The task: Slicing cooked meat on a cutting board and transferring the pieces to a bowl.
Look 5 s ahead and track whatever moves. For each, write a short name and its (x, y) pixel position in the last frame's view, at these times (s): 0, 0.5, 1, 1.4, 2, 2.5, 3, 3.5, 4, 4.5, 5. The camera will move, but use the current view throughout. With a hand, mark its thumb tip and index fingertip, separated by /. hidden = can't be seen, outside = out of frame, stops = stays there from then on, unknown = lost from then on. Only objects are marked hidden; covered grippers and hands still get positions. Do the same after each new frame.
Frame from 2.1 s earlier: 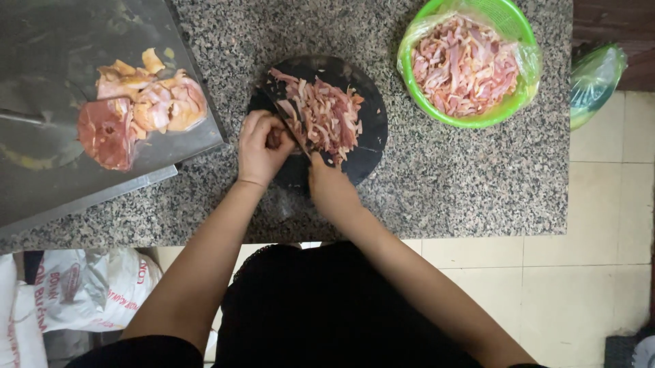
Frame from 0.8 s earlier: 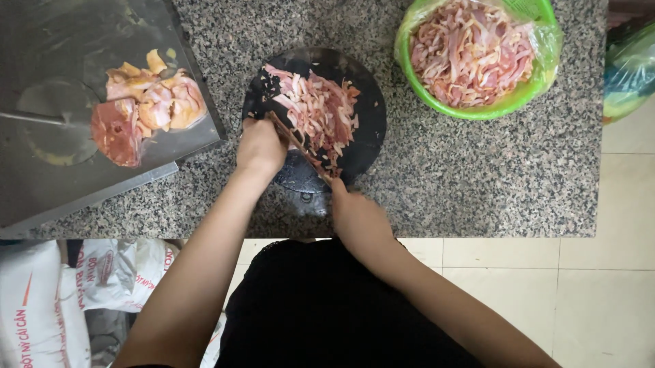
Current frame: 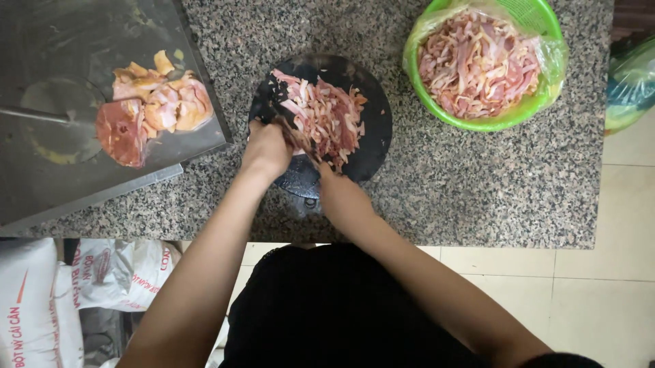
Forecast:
cleaver with wooden handle: (302, 144) (305, 146) (297, 139) (300, 144) (306, 150) (292, 134) (288, 131) (305, 154) (303, 151) (305, 144) (300, 149)
right hand: (327, 186)/(322, 165) (332, 186)/(336, 175) (320, 180)/(315, 160) (326, 183)/(319, 160) (336, 194)/(335, 178) (321, 174)/(318, 154) (315, 168)/(311, 148) (337, 200)/(334, 183) (331, 198)/(324, 178) (334, 185)/(335, 168) (324, 185)/(321, 159)

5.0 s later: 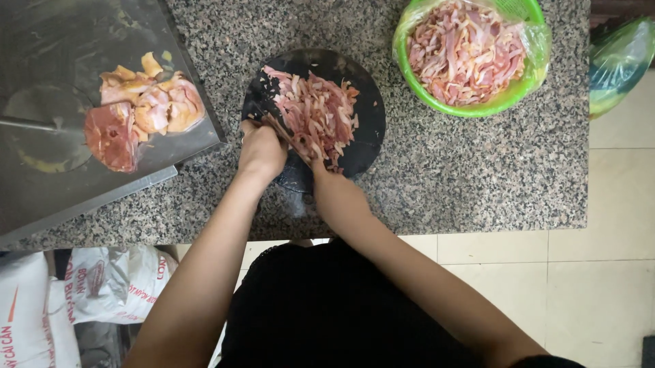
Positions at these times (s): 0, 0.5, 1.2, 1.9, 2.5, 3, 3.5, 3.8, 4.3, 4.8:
cleaver with wooden handle: (297, 147) (285, 126) (305, 154) (284, 127) (307, 158) (296, 145) (288, 131) (307, 149) (290, 140) (291, 140)
left hand: (288, 138)/(266, 131) (287, 146)/(278, 135) (290, 144)/(277, 131) (287, 142)/(282, 136) (286, 144)/(271, 133) (286, 140)/(280, 135) (287, 141)/(281, 134) (285, 136)/(279, 127) (290, 147)/(270, 126) (290, 148)/(272, 127)
right hand: (323, 183)/(318, 157) (312, 167)/(309, 160) (340, 199)/(335, 177) (306, 166)/(306, 159) (336, 204)/(336, 183) (323, 189)/(316, 173) (312, 170)/(311, 157) (330, 189)/(333, 180) (312, 178)/(312, 169) (310, 180)/(312, 165)

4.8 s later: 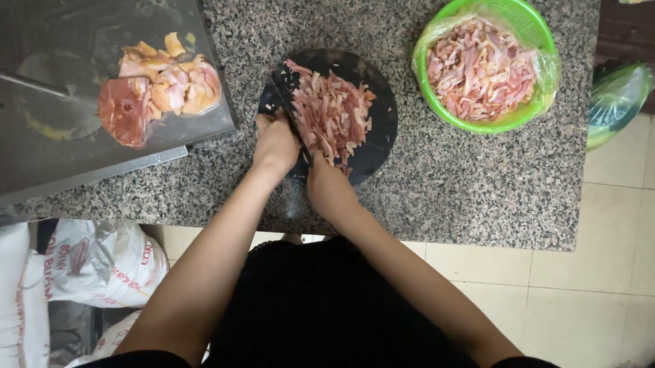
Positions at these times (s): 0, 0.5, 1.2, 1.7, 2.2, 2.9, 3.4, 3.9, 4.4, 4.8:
cleaver with wooden handle: (298, 131) (298, 125) (327, 127) (314, 152) (312, 145) (312, 149) (312, 144) (303, 135) (311, 148) (307, 140)
left hand: (296, 139)/(279, 117) (294, 138)/(283, 124) (299, 140)/(286, 126) (307, 136)/(295, 130) (304, 139)/(294, 133) (301, 136)/(292, 134) (299, 139)/(288, 123) (298, 138)/(295, 132) (295, 132)/(289, 131) (289, 134)/(283, 136)
right hand: (314, 172)/(316, 158) (309, 164)/(315, 144) (344, 165)/(347, 152) (343, 198)/(342, 180) (338, 191)/(334, 168) (337, 190)/(335, 167) (334, 183)/(333, 161) (327, 173)/(326, 154) (338, 185)/(336, 165) (330, 181)/(330, 167)

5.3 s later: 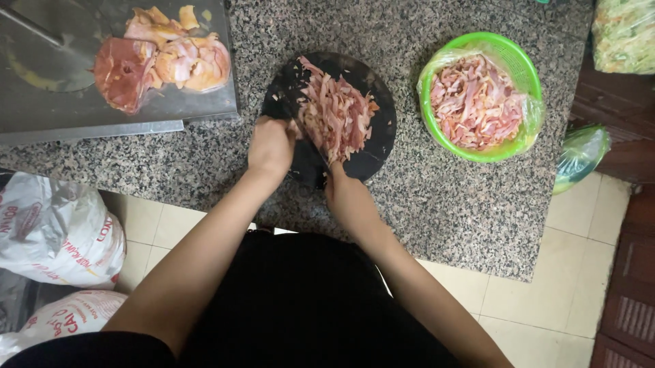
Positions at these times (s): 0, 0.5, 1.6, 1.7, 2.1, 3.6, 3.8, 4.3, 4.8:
cleaver with wooden handle: (314, 145) (304, 134) (311, 145) (308, 149) (305, 141) (396, 144) (372, 122) (361, 134) (358, 152)
left hand: (292, 128)/(289, 135) (292, 133)/(292, 136) (287, 130)/(282, 140) (283, 130)/(280, 138) (282, 135)/(279, 138) (323, 76)/(323, 51) (319, 83)/(321, 55) (327, 168)/(320, 89) (329, 155)/(316, 84)
right hand: (333, 183)/(333, 173) (319, 174)/(322, 159) (325, 185)/(331, 171) (325, 188)/(328, 173) (317, 177)/(323, 168) (384, 186)/(392, 171) (364, 165)/(372, 144) (352, 183)/(362, 163) (351, 202)/(359, 183)

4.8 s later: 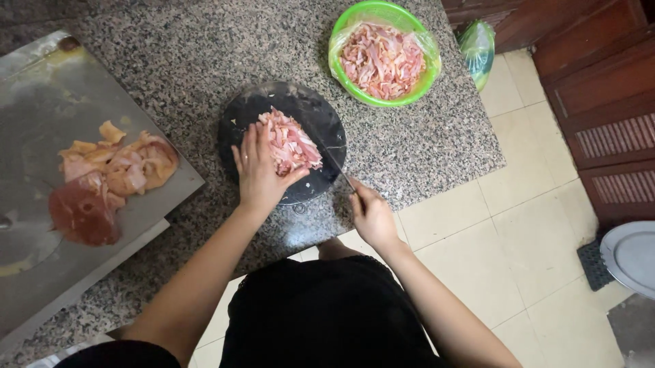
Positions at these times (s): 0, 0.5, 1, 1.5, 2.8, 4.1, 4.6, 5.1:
cleaver with wooden handle: (330, 157) (329, 146) (313, 159) (327, 142) (445, 77) (458, 80) (455, 81) (453, 66)
pile of sliced meat strips: (289, 143) (292, 136) (279, 134) (294, 111) (372, 58) (378, 55) (381, 48) (392, 47)
left hand: (308, 174)/(264, 125) (320, 139)/(279, 116) (298, 117)/(286, 105) (318, 102)/(308, 85) (385, 53)/(381, 40) (378, 17)/(350, 7) (380, 31)/(351, 18) (390, 59)/(381, 43)
right hand: (350, 198)/(346, 181) (349, 166)/(341, 166) (328, 173)/(324, 165) (344, 160)/(334, 159) (471, 90)/(462, 103) (477, 97)/(475, 109) (476, 100)/(474, 113) (474, 92)/(469, 102)

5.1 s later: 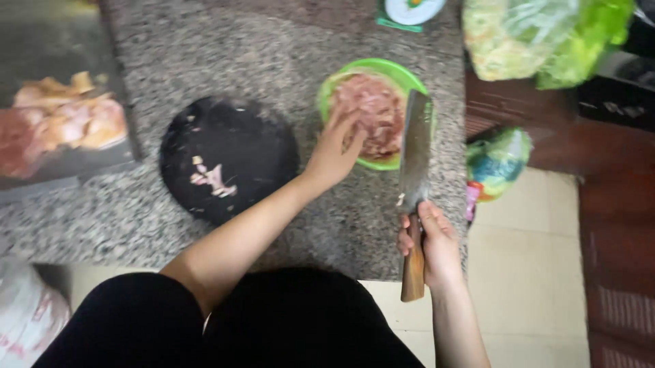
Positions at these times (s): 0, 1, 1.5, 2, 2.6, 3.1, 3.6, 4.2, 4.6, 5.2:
cleaver with wooden handle: (414, 167) (266, 192) (368, 240) (351, 227) (298, 204) (269, 200) (289, 239) (244, 229) (238, 229) (365, 186)
small bunch of meat scraps: (211, 179) (211, 179) (211, 179) (211, 179) (237, 205) (217, 200) (222, 209) (214, 202) (207, 195) (365, 138)
tiny bit of meat: hidden (308, 158) (329, 162) (345, 165) (235, 196) hidden hidden hidden hidden hidden
left hand: (363, 134)/(362, 115) (172, 177)/(180, 165) (329, 157)/(330, 161) (344, 181)/(345, 172) (234, 199)/(241, 187) (233, 225)/(253, 208) (247, 238)/(221, 186) (241, 237)/(209, 191) (243, 230)/(206, 186) (366, 217)/(382, 176)
right hand: (428, 202)/(420, 210) (299, 229)/(292, 209) (368, 277)/(368, 264) (360, 258)/(356, 248) (319, 237)/(314, 227) (290, 229)/(282, 224) (295, 270)/(289, 272) (255, 265)/(249, 263) (250, 260)/(243, 259) (373, 216)/(363, 219)

